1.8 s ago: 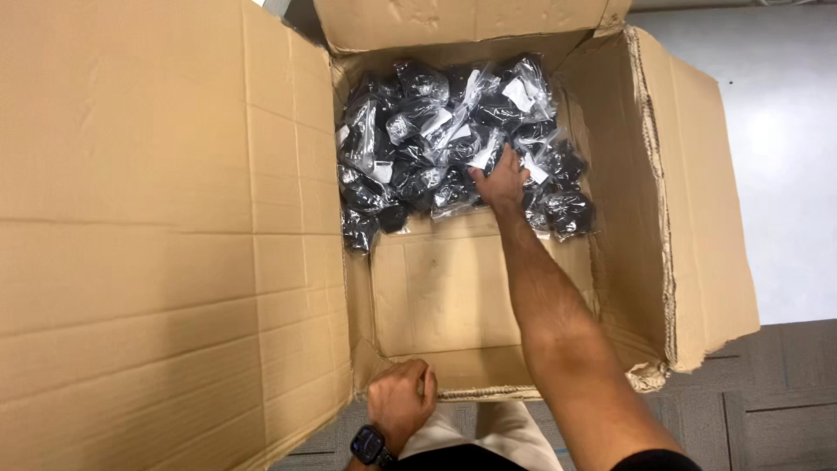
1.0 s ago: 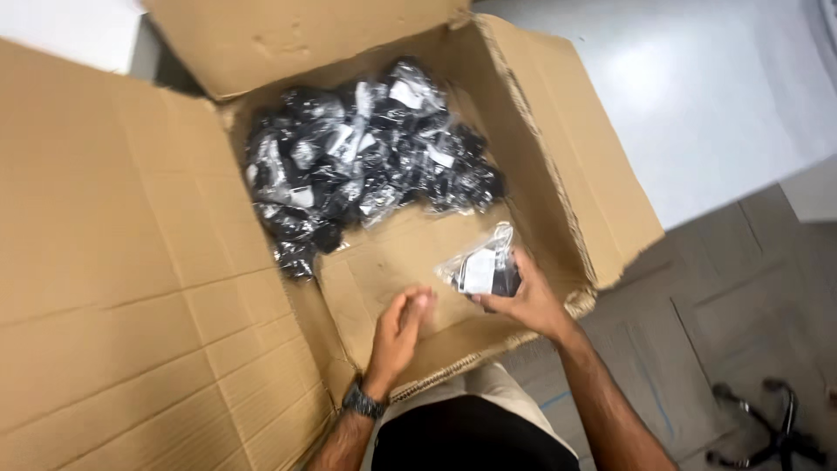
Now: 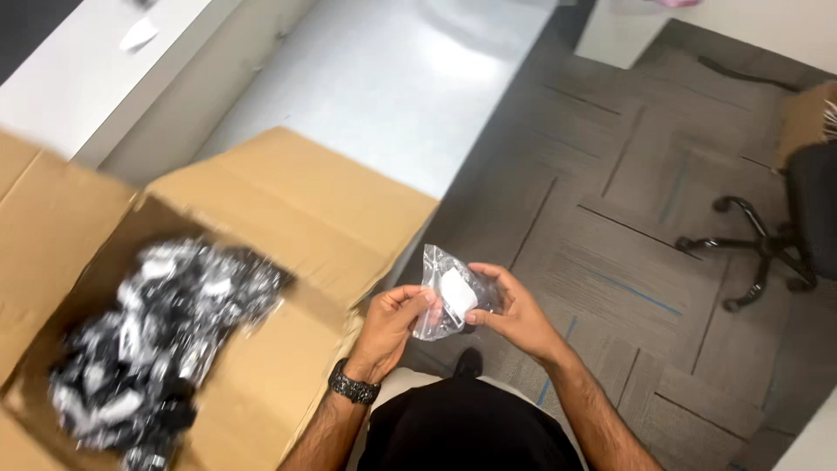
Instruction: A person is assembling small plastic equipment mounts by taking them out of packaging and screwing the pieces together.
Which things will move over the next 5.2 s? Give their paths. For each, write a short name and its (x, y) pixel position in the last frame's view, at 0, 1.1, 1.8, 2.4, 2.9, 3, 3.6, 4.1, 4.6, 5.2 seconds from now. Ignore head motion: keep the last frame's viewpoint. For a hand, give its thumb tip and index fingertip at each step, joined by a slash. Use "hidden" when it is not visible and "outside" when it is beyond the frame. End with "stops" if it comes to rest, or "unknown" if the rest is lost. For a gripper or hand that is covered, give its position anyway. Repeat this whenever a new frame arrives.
clear plastic packaging bag: (451, 293) (575, 47) outside outside outside outside outside outside outside outside
left hand: (433, 295)/(437, 293) (569, 57)/(576, 57) outside outside outside outside outside outside outside outside
right hand: (464, 319)/(472, 266) (598, 49)/(599, 40) outside outside outside outside outside outside outside outside

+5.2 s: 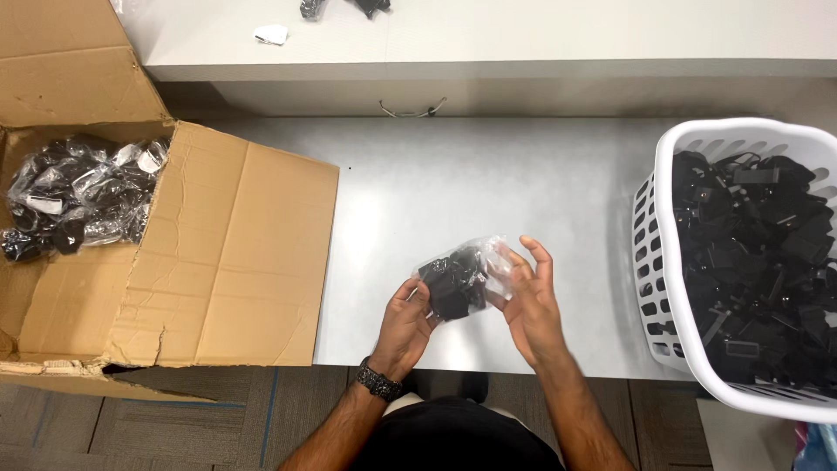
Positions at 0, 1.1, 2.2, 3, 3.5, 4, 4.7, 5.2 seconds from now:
clear plastic packaging bag: (460, 279) (454, 274) (456, 305) (390, 283) (400, 280) stops
black strap with mounting plate: hidden hidden (453, 272) (453, 267) (457, 265) (470, 249) (470, 259) (381, 292)
left hand: (423, 280)/(431, 278) (444, 293)/(444, 293) (461, 301)/(458, 298) (395, 290)/(379, 272) (406, 285)/(395, 269) (452, 303)/(458, 290) (459, 274)/(462, 263) (368, 286)/(368, 285)
right hand: (513, 268)/(521, 241) (437, 278)/(472, 263) (459, 309)/(467, 298) (474, 288)/(486, 282) (472, 268)/(482, 263) (484, 263)/(485, 248) (480, 267)/(475, 247) (474, 267)/(472, 255)

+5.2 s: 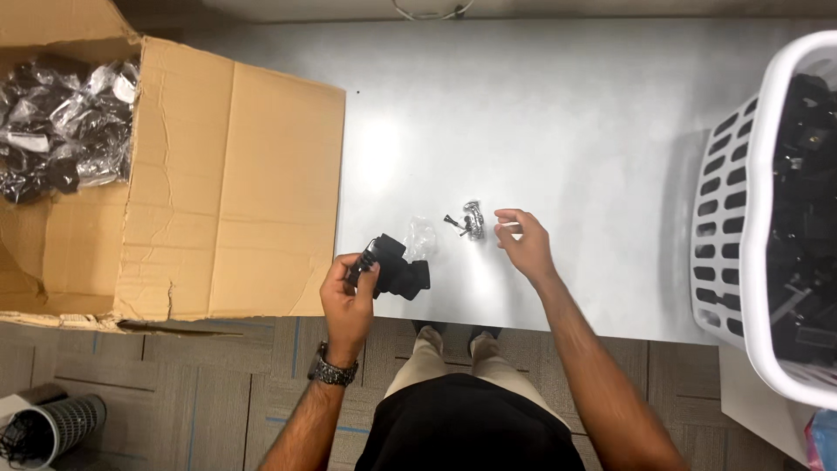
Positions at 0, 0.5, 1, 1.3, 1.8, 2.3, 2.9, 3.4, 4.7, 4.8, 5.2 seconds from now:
black strap with mounting plate: (390, 267) (392, 294) (399, 290) (399, 294) (403, 287) (479, 270) (510, 281) (522, 297) (505, 294) (504, 300) (512, 365)
small plastic-wrapped black clamp: (473, 218) (488, 207) (513, 214) (522, 216) stops
small black mount adapter: hidden (479, 221) (479, 221) (482, 216) (489, 204) (562, 231) (551, 279) (562, 261) (531, 262) (528, 271) (542, 287)
left hand: (373, 264)/(374, 262) (375, 288)/(375, 285) (383, 287)/(380, 285) (383, 291)/(381, 289) (392, 281)/(390, 280) (468, 267)/(474, 253) (510, 267)/(498, 255) (528, 272)/(510, 268) (508, 264)/(488, 267) (511, 274)/(490, 276) (509, 313)/(525, 319)
right hand: (500, 229)/(498, 214) (490, 219)/(504, 216) (525, 212)/(522, 208) (475, 231)/(473, 218) (482, 211)/(495, 191) (549, 258)/(567, 214) (562, 296)/(570, 289) (576, 268)/(581, 257) (535, 266)/(542, 264) (531, 278)/(540, 273) (521, 322)/(556, 264)

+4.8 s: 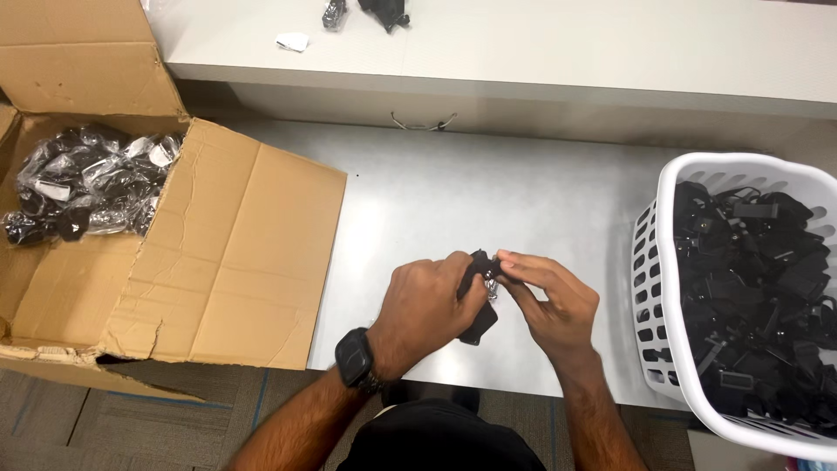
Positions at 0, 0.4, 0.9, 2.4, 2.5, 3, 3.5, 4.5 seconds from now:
black strap with mounting plate: (476, 296) (482, 334) (481, 347) (458, 308) (451, 299) (449, 288) (458, 291) (464, 333)
small black mount adapter: (492, 267) (501, 274) (493, 280) (465, 306) (487, 303) (499, 302) (493, 289) (428, 303)
left hand: (481, 273)/(465, 279) (479, 291)/(490, 301) (479, 291)/(494, 314) (445, 303)/(457, 287) (462, 304)/(457, 278) (486, 311)/(462, 280) (478, 296)/(455, 273) (443, 310)/(472, 295)
right hand: (495, 274)/(499, 266) (487, 303)/(509, 256) (487, 309)/(493, 265) (463, 348)/(475, 279) (475, 326)/(499, 282) (503, 310)/(500, 287) (496, 297)/(492, 274) (445, 321)/(456, 282)

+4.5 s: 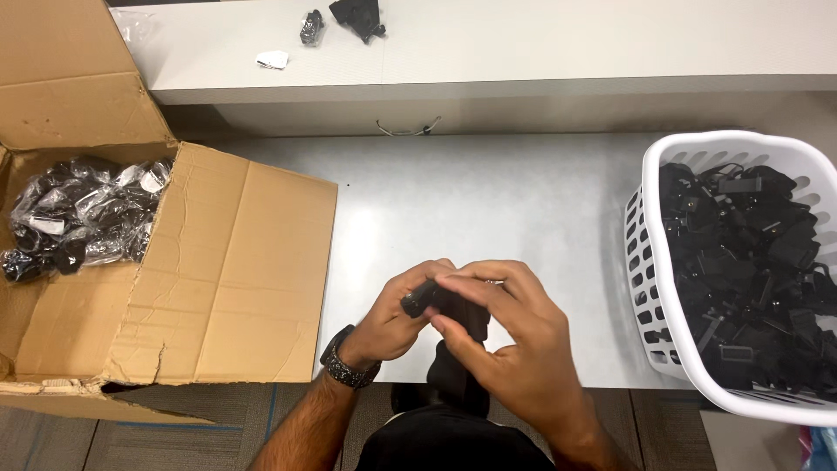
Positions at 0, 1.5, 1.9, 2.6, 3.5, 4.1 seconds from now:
black strap with mounting plate: (455, 327) (435, 316) (423, 330) (426, 344) (408, 329) (389, 318)
black thumbscrew: hidden hidden hidden hidden (436, 253) (434, 273)
small black mount adapter: (417, 301) (457, 260) (450, 265) (456, 275) (414, 286) (389, 287)
left hand: (433, 307)/(461, 290) (413, 301)/(428, 270) (415, 308)/(442, 289) (412, 324)/(448, 298) (407, 322)/(412, 302) (379, 314)/(390, 303)
right hand: (435, 317)/(441, 278) (472, 299)/(455, 299) (461, 302)/(483, 265) (475, 305)/(468, 268) (491, 247)/(487, 235) (446, 291)/(440, 286)

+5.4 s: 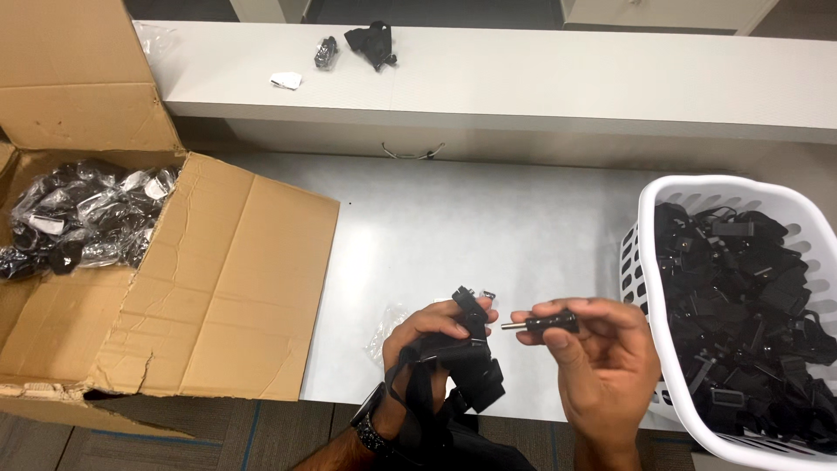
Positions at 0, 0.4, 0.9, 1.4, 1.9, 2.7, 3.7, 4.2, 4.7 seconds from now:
black strap with mounting plate: (451, 362) (436, 365) (425, 363) (443, 367) (430, 356) (434, 349) (459, 345) (496, 347) (511, 375)
black thumbscrew: (544, 323) (481, 352) (424, 349) (458, 335) (453, 342) (456, 335) (532, 324) (604, 341) (615, 373)
small black mount adapter: (466, 300) (448, 307) (429, 308) (448, 314) (441, 299) (441, 293) (472, 290) (498, 288) (516, 316)
left hand: (455, 337)/(465, 338) (442, 343)/(442, 328) (434, 344)/(437, 330) (449, 347)/(449, 332) (439, 330)/(427, 303) (446, 331)/(429, 298) (465, 324)/(460, 296) (502, 328)/(490, 298) (503, 347)/(509, 328)
right hand: (552, 331)/(572, 311) (495, 355)/(521, 342) (464, 343)/(485, 328) (483, 327)/(493, 310) (472, 340)/(489, 293) (483, 328)/(490, 299) (512, 317)/(506, 308) (541, 321)/(540, 301) (558, 302)/(541, 337)

